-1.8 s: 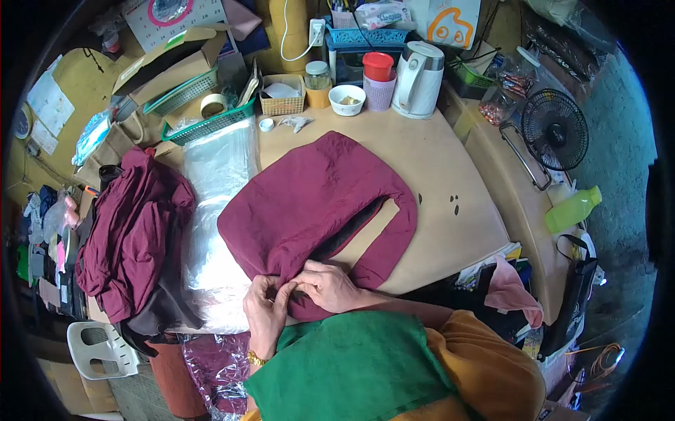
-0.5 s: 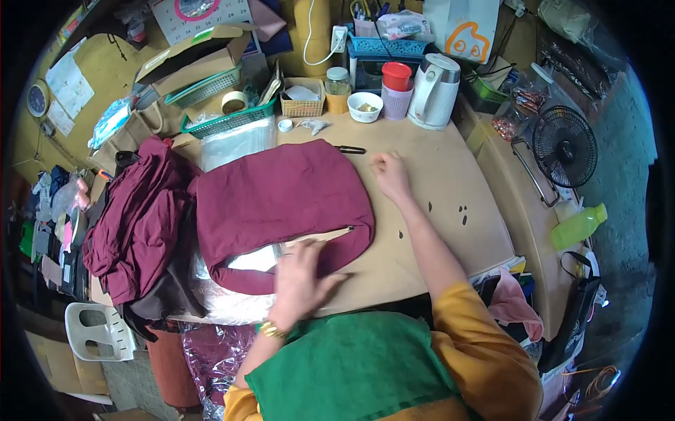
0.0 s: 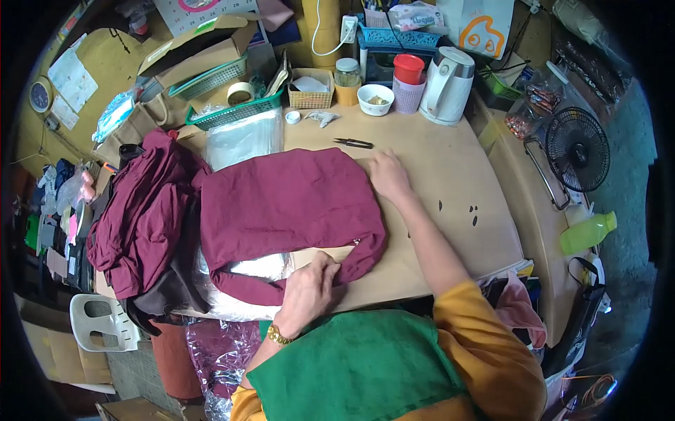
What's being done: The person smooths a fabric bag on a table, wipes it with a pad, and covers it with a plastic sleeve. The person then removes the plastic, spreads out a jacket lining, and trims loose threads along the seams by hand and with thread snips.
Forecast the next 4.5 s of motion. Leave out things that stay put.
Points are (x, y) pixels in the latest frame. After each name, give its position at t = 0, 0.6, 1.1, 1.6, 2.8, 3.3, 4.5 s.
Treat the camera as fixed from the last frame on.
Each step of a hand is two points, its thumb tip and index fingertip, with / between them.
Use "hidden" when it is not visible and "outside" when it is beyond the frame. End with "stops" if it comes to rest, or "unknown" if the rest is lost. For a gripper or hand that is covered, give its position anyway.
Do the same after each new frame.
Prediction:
maroon fabric shoulder bag: (287, 205) (282, 207) (284, 203) (290, 201) (285, 203) (285, 194) (291, 186)
left hand: (337, 272)/(331, 271) (339, 237)/(327, 251) (342, 237)/(333, 247) (338, 263)/(324, 271) (341, 223)/(328, 232) (315, 271)/(305, 276) (336, 241)/(327, 239)
right hand: (370, 162)/(371, 159) (358, 244)/(351, 252) (369, 224)/(361, 228) (365, 210)/(355, 212) (359, 222)/(344, 224) (367, 171)/(343, 179) (326, 259)/(335, 251)

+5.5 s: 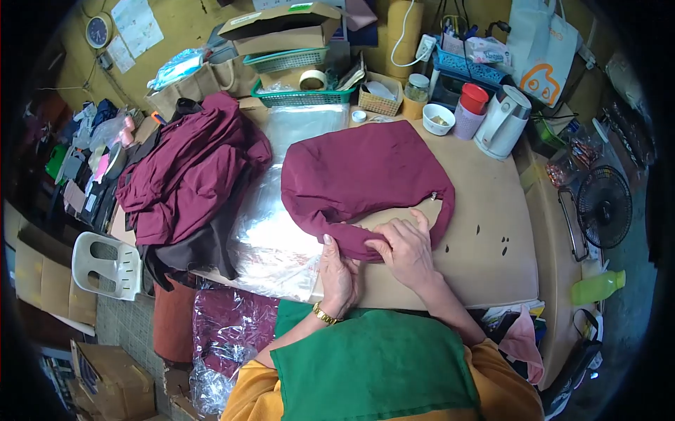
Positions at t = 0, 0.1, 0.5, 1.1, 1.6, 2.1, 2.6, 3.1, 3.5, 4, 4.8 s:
maroon fabric shoulder bag: (364, 174) (362, 175) (361, 173) (357, 179) (360, 216) (368, 223) (363, 227) (376, 171) (373, 217) (380, 225) (372, 229)
left hand: (321, 238)/(342, 225) (320, 236)/(339, 231) (327, 237)/(341, 231) (321, 245)/(339, 237) (259, 257)/(264, 260) (299, 182)/(300, 193) (288, 181)/(291, 187) (284, 230)/(280, 222) (303, 251)/(305, 237) (297, 225)/(297, 215) (300, 249)/(291, 247)
right hand: (373, 241)/(382, 232) (370, 242)/(377, 234) (344, 229)/(355, 228) (335, 232)/(349, 235) (445, 242)/(439, 235) (431, 176)/(431, 184) (430, 180)/(433, 186) (474, 218)/(476, 212) (451, 239)/(454, 231) (458, 207)/(455, 213) (441, 251)/(447, 242)

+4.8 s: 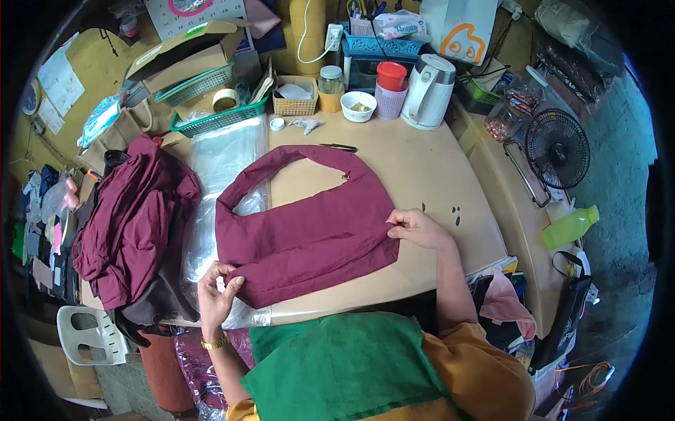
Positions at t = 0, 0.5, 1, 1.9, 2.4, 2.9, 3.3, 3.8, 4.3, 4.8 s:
maroon fabric shoulder bag: (308, 240) (310, 238) (310, 230) (303, 239) (305, 240) (301, 240) (305, 244) (305, 246) (328, 240) (319, 240)
left hand: (243, 278)/(234, 278) (238, 268)/(233, 271) (228, 254)/(226, 260) (370, 230)/(368, 225) (371, 234)/(375, 229) (370, 237)/(370, 233) (369, 242)/(370, 238) (374, 236)/(370, 237) (302, 264)/(290, 253) (200, 248)/(208, 263)
right hand: (386, 242)/(390, 231) (381, 223)/(392, 215) (387, 220)/(387, 215) (386, 226)/(386, 222) (387, 227)/(388, 227) (383, 227)/(384, 228) (381, 237)/(386, 235) (381, 233)/(386, 220) (399, 210)/(399, 213) (412, 198)/(411, 200)

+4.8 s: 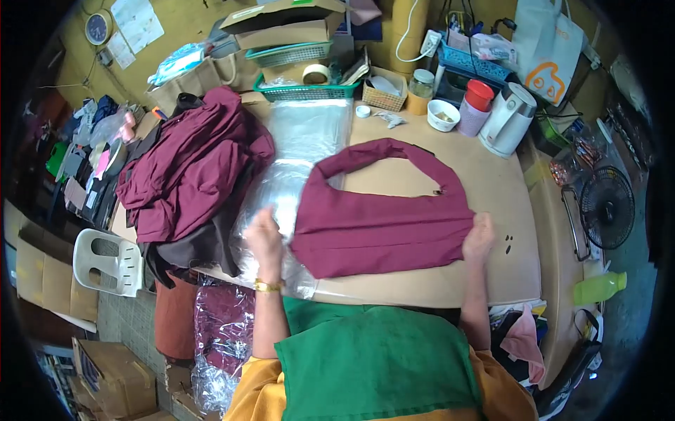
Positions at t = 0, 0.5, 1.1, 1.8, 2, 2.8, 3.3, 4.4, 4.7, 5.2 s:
maroon fabric shoulder bag: (380, 232) (413, 236) (404, 214) (400, 203) (389, 208) (380, 226) (377, 224) (377, 229) (381, 252) (375, 245)
left hand: (268, 206)/(270, 223) (352, 278)/(348, 283) (337, 250)/(319, 243) (319, 220)/(302, 209) (298, 236)/(283, 228) (314, 242)/(322, 228) (304, 255)/(307, 251) (349, 256)/(337, 221) (366, 266)/(357, 231) (378, 257)/(369, 226)
right hand: (477, 215)/(474, 217) (483, 261)/(495, 248) (472, 240)/(475, 236) (458, 240)/(465, 225) (461, 249)/(467, 231) (448, 250)/(447, 244) (448, 257)/(449, 260) (400, 253)/(412, 219) (429, 222)/(425, 212) (390, 118)/(386, 114)

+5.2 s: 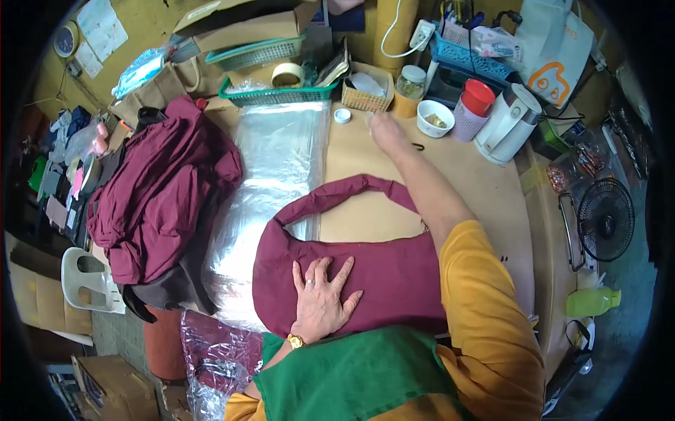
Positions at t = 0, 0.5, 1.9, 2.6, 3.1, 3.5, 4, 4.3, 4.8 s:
small white wiping pad: (371, 120) (366, 244) (347, 248) (342, 241) (347, 242) (346, 121) (357, 136) (364, 146) (344, 242)
left hand: (361, 295)/(349, 261) (378, 304)/(362, 259) unknown
right hand: (374, 123)/(370, 117) (375, 257)/(368, 255) (360, 257)/(353, 254) (354, 248)/(349, 246) (357, 253)/(354, 251) (349, 119)/(350, 120) (356, 121)/(359, 121) (372, 141)/(373, 141) (355, 251)/(352, 249)

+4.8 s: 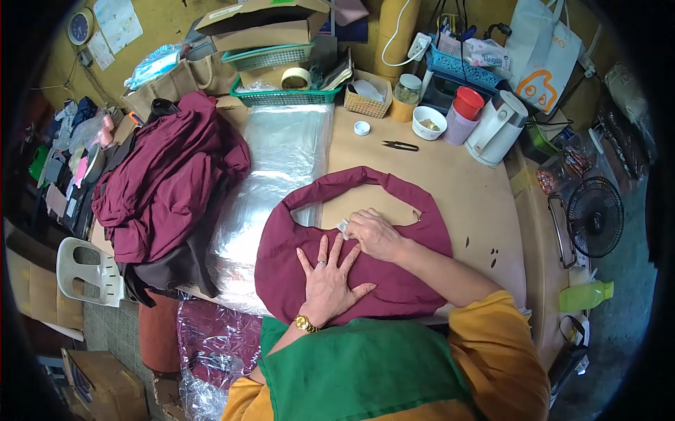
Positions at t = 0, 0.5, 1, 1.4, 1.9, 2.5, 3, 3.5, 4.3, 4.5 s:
small white wiping pad: (345, 226) (370, 225) (357, 227) (374, 228) (342, 232) (349, 217) (349, 225) (374, 201) (346, 229) (359, 226)
right hand: (355, 237)/(352, 234) (381, 233)/(375, 231) (364, 236)/(362, 236) (375, 234)/(372, 229) (351, 237)/(349, 234) (353, 225)/(355, 225) (354, 228)/(356, 226) (376, 206)/(378, 202) (354, 233)/(354, 234) (362, 231)/(362, 232)

